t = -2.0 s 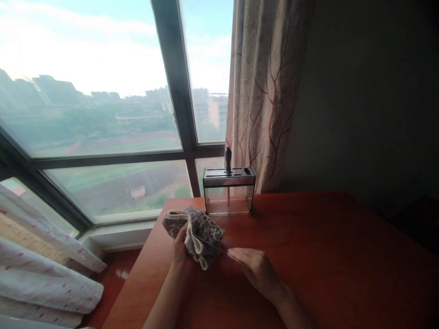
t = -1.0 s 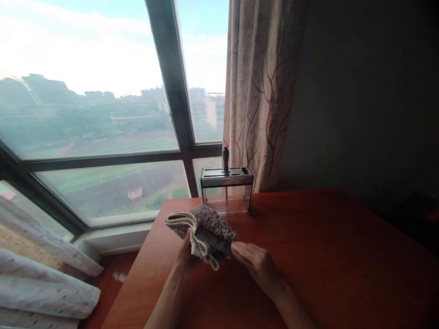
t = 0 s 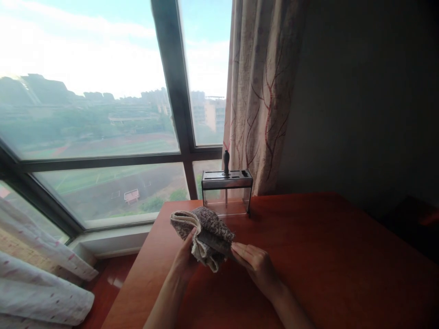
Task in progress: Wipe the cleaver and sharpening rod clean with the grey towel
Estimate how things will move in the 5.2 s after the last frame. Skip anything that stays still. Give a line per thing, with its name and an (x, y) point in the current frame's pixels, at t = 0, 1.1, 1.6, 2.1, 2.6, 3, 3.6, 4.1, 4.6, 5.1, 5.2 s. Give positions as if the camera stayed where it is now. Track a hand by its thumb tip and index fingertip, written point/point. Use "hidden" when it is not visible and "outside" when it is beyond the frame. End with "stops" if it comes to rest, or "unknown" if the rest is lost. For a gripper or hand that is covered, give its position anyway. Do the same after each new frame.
grey patterned towel: (205, 236) (178, 235) (182, 238) (195, 239) (208, 239) (204, 241) (226, 256) (210, 249) (205, 248) (214, 253) (213, 249)
black-handled steel cleaver: (219, 244) (219, 248) (225, 243) (222, 240) (241, 247) (235, 249) (221, 218) (221, 232) (220, 238) (220, 227) (219, 224)
left hand: (200, 229)/(205, 228) (179, 227)/(177, 224) (183, 234)/(179, 228) unknown
right hand: (238, 256)/(229, 248) (234, 259)/(233, 271) (248, 251)/(247, 255) (248, 246)/(244, 249) (237, 254)/(232, 250) (236, 260)/(237, 275) (232, 266)/(233, 273) (232, 260)/(237, 284) (228, 266)/(237, 291) (229, 268)/(233, 286) (230, 277)/(230, 284)

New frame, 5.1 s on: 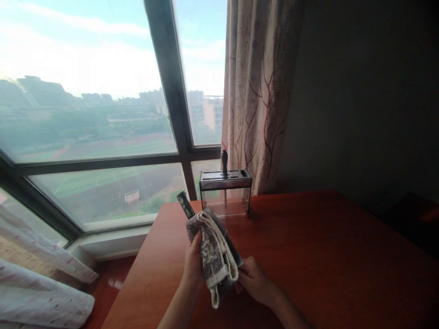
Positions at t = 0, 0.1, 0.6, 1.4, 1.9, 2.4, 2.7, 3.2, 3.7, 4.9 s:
grey patterned towel: (213, 255) (212, 251) (217, 254) (224, 262) (229, 263) (224, 262) (224, 261) (227, 262) (224, 256) (224, 255)
black-handled steel cleaver: (219, 228) (218, 226) (202, 206) (210, 217) (228, 215) (207, 218) (205, 214) (231, 206) (222, 150) (211, 162)
left hand: (206, 231)/(210, 232) (203, 230)/(206, 230) (211, 234)/(211, 235) (220, 242)/(218, 235) (229, 246)/(224, 231) (223, 242)/(219, 232) (221, 241)/(218, 232) (227, 245)/(224, 231) (219, 235)/(218, 232) (216, 232)/(217, 232)
right hand: (229, 271)/(233, 289) (230, 281)/(230, 287) (215, 201)/(215, 178) (199, 205)/(198, 192) (210, 180)/(212, 167) (193, 204)/(194, 188) (192, 207)/(193, 191) (216, 166)/(219, 156) (206, 104)/(209, 90) (193, 134)/(196, 123)

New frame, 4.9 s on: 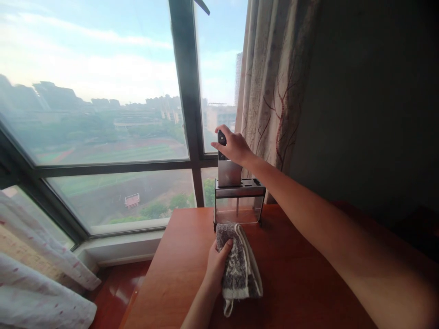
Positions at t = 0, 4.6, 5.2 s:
grey patterned towel: (239, 264) (220, 257) (226, 257)
black-handled steel cleaver: (228, 170) (225, 193) (225, 193)
black-handled sharpening rod: (238, 201) (231, 239) (233, 234)
left hand: (232, 240)/(231, 240) (219, 237)/(215, 239) (230, 247)/(220, 232)
right hand: (212, 143)/(215, 133) (259, 236)/(253, 247) (262, 235)/(256, 244)

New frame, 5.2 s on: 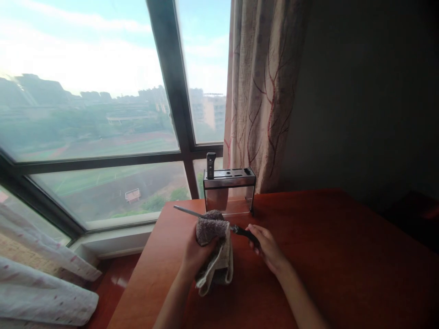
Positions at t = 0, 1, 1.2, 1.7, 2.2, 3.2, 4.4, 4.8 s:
grey patterned towel: (215, 248) (220, 257) (220, 256) (214, 253) (214, 253) (212, 253) (216, 253) (210, 249)
black-handled sharpening rod: (223, 225) (212, 231) (211, 229) (214, 233) (209, 231) (215, 231) (218, 233) (234, 232)
left hand: (219, 238)/(209, 223) (218, 239)/(215, 229) (218, 237)/(213, 227) (210, 233)/(213, 234) (211, 234)/(208, 230) (207, 231)/(210, 230) (209, 232)/(209, 230) (202, 230)/(201, 226)
right hand: (251, 225)/(246, 233) (242, 233)/(234, 240) (236, 242)/(230, 238) (232, 252)/(224, 239) (232, 241)/(228, 248) (234, 243)/(230, 237) (241, 243)/(235, 236) (260, 228)/(252, 233)

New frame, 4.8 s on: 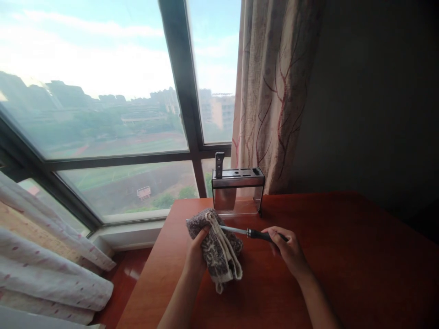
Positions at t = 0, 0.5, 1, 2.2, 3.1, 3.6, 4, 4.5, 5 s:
grey patterned towel: (217, 247) (229, 257) (209, 243) (222, 252) (223, 259) (225, 259) (226, 259) (231, 260) (225, 258)
black-handled sharpening rod: (241, 231) (230, 234) (238, 231) (221, 236) (223, 234) (223, 234) (223, 234) (221, 235) (220, 233)
left hand: (209, 227)/(209, 224) (224, 234)/(223, 231) (200, 225)/(205, 224) (215, 230)/(218, 233) (213, 231)/(212, 227) (216, 234)/(215, 229) (217, 233)/(216, 228) (226, 236)/(222, 231) (216, 232)/(215, 229)
right hand: (269, 229)/(260, 234) (251, 241)/(246, 239) (262, 235)/(257, 234) (241, 246)/(238, 246) (251, 243)/(244, 238) (257, 232)/(250, 234) (251, 241)/(248, 236) (250, 236)/(246, 239) (246, 244)/(242, 239)

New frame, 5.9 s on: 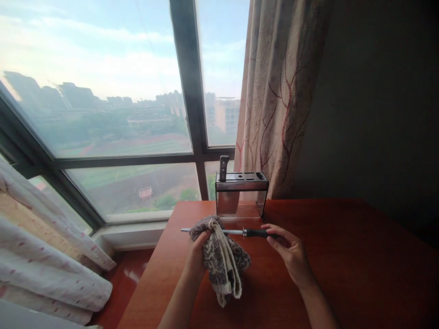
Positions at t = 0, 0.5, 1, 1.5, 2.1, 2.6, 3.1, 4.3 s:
grey patterned towel: (221, 257) (219, 255) (216, 254) (216, 255) (208, 246) (214, 266) (209, 269) (208, 249)
black-handled sharpening rod: (237, 232) (245, 233) (252, 228) (250, 232) (239, 231) (257, 229) (255, 231) (225, 243)
left hand: (210, 231)/(211, 228) (208, 230)/(211, 230) (207, 228)/(207, 226) (204, 226)/(208, 228) (194, 224)/(199, 223) (210, 234)/(212, 234) (201, 232)/(208, 233) (201, 226)/(202, 225)
right hand: (270, 239)/(267, 233) (280, 227)/(273, 229) (289, 228)/(287, 220) (286, 227)/(285, 238) (272, 232)/(272, 231) (291, 228)/(292, 219) (287, 226)/(285, 223) (252, 244)/(252, 265)

